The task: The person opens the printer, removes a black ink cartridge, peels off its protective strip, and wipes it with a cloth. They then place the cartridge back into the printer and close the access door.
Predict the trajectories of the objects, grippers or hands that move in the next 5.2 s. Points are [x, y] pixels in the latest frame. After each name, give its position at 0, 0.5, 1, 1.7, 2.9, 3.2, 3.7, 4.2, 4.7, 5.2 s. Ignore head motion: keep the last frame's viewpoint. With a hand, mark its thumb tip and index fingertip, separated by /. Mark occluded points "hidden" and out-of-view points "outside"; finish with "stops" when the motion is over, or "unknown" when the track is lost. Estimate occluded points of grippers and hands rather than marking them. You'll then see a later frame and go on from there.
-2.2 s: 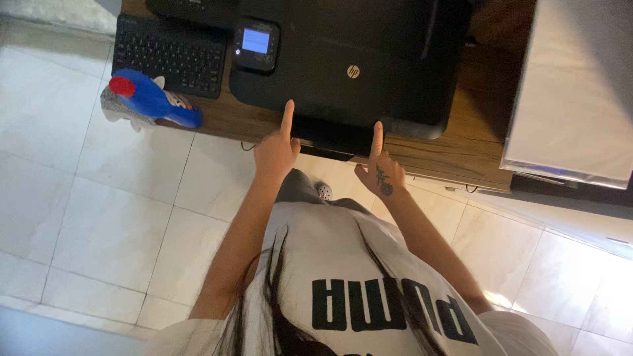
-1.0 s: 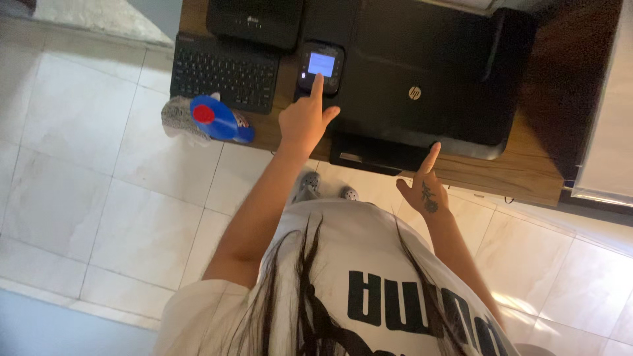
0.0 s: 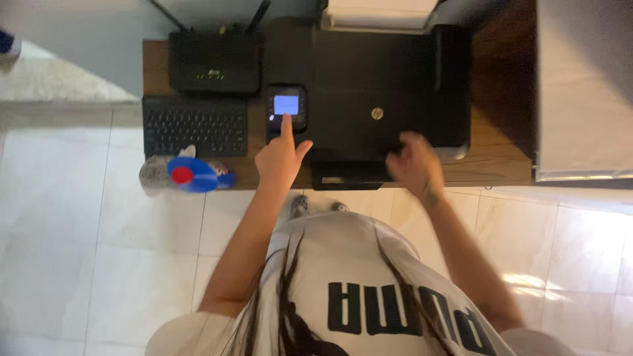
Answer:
left hand: [309, 144]/[283, 114] [317, 143]/[298, 112] [314, 82]/[305, 62] outside [312, 103]/[306, 78] [309, 170]/[305, 143] [306, 186]/[308, 155] [304, 186]/[307, 152] [306, 188]/[308, 151] [306, 191]/[304, 153]
right hand: [388, 158]/[404, 133] outside outside outside [395, 88]/[405, 73] [349, 166]/[357, 141] [348, 191]/[357, 155] [346, 188]/[356, 149] stops

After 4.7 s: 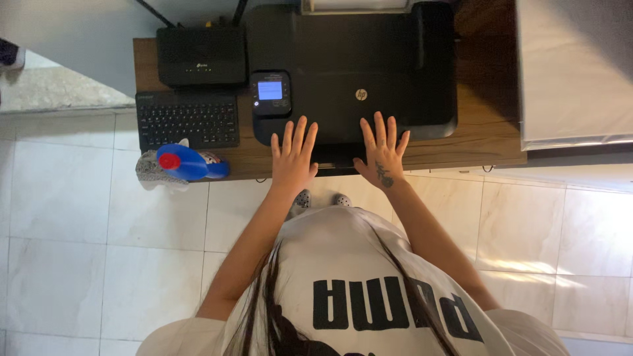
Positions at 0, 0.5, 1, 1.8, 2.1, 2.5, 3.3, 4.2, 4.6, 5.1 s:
left hand: [314, 165]/[315, 124] [315, 167]/[311, 127] [316, 166]/[313, 127] [316, 180]/[310, 144] [304, 180]/[296, 148] [294, 176]/[287, 147] [291, 135]/[258, 106] [295, 136]/[262, 107] [306, 152]/[292, 125] [318, 175]/[311, 141]
right hand: [356, 163]/[365, 120] [355, 164]/[362, 121] [354, 165]/[365, 123] [343, 171]/[354, 129] [322, 184]/[320, 147] [327, 183]/[317, 150] [327, 181]/[318, 148] [328, 182]/[320, 148] [327, 185]/[318, 149] [340, 174]/[348, 141]

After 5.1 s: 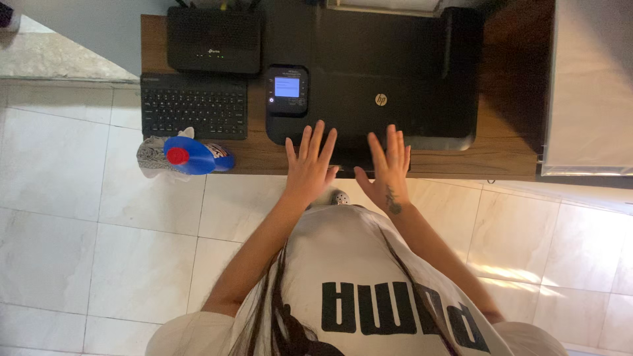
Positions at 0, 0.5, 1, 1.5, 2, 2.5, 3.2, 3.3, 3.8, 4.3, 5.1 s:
left hand: [335, 170]/[334, 134] [339, 166]/[333, 130] [347, 175]/[360, 140] [346, 171]/[336, 134] [335, 167]/[308, 132] [344, 175]/[355, 145] [331, 159]/[296, 131] [328, 159]/[293, 132] [340, 166]/[324, 130] [349, 173]/[355, 142] [335, 162]/[308, 129]
right hand: [359, 171]/[372, 137] [362, 174]/[373, 140] [373, 167]/[408, 137] [361, 174]/[378, 136] [362, 166]/[395, 133] [365, 172]/[395, 138] [363, 168]/[393, 134] [352, 172]/[369, 135] [355, 172]/[377, 137] [367, 169]/[399, 137] [346, 173]/[360, 137]

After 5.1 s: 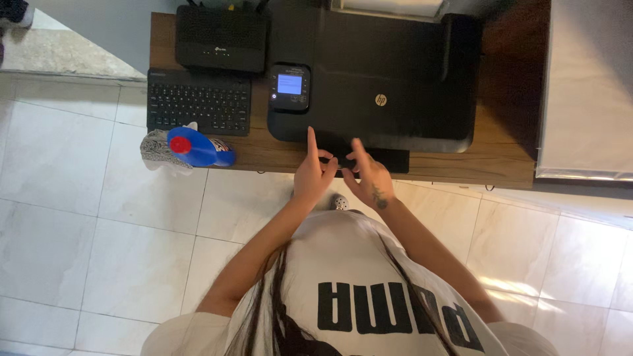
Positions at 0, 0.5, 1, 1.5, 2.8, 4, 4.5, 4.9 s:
left hand: [334, 161]/[308, 129] [332, 160]/[310, 124] [343, 171]/[340, 138] [351, 175]/[360, 146] [349, 177]/[342, 145] [344, 165]/[320, 136] [347, 177]/[338, 140] [350, 179]/[357, 148]
right hand: [345, 173]/[358, 137] [361, 164]/[394, 134] [361, 171]/[391, 139] [367, 176]/[391, 142] [360, 183]/[369, 147] [356, 184]/[357, 147] [361, 177]/[388, 143] [374, 167]/[410, 146]

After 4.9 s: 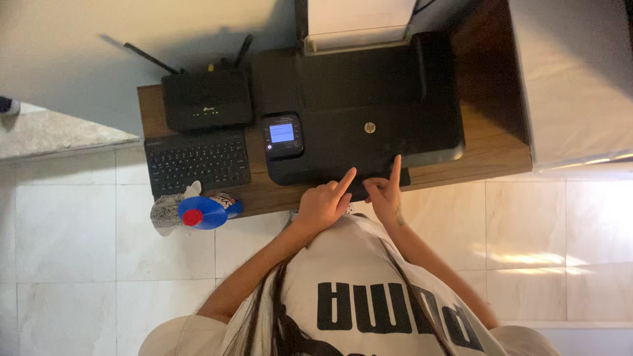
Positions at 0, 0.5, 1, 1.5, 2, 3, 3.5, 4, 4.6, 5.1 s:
black HP printer scanner lid: [379, 106] [379, 106] [379, 106] [379, 106] [379, 106] [379, 106] [376, 118] [408, 53] [409, 52] [386, 105]
left hand: [348, 196]/[349, 166] [334, 185]/[304, 158] [334, 198]/[325, 167] [323, 195]/[323, 168] [324, 194]/[324, 169] [324, 192]/[326, 171] [336, 191]/[329, 170] [335, 194]/[332, 184] [335, 195]/[333, 187] [331, 191]/[327, 177]
right hand: [369, 182]/[400, 158] [344, 199]/[347, 164] [347, 201]/[357, 161] [341, 193]/[335, 164] [345, 195]/[337, 164] [348, 195]/[339, 166] [371, 181]/[369, 166] [412, 57]/[416, 53] [403, 66]/[413, 54] [382, 165]/[383, 146]

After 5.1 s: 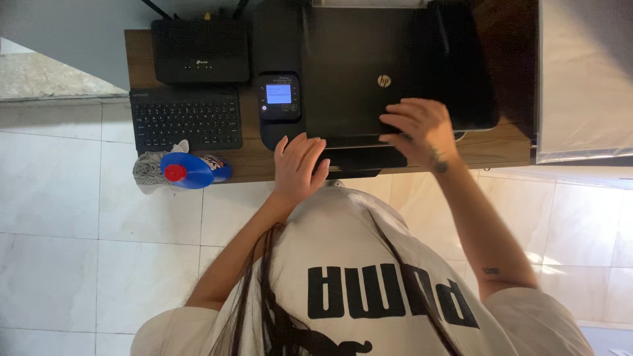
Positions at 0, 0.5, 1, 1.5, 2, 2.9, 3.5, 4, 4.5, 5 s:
black HP printer scanner lid: [396, 71] [388, 78] [383, 84] stops
right hand: [382, 138]/[386, 118] [369, 152]/[369, 136] [335, 174]/[343, 133] [336, 177]/[337, 137] [337, 175]/[337, 137] [338, 177]/[337, 137] [337, 177]/[336, 137] [337, 178]/[337, 139] [336, 177]/[336, 139] [333, 174]/[335, 134]

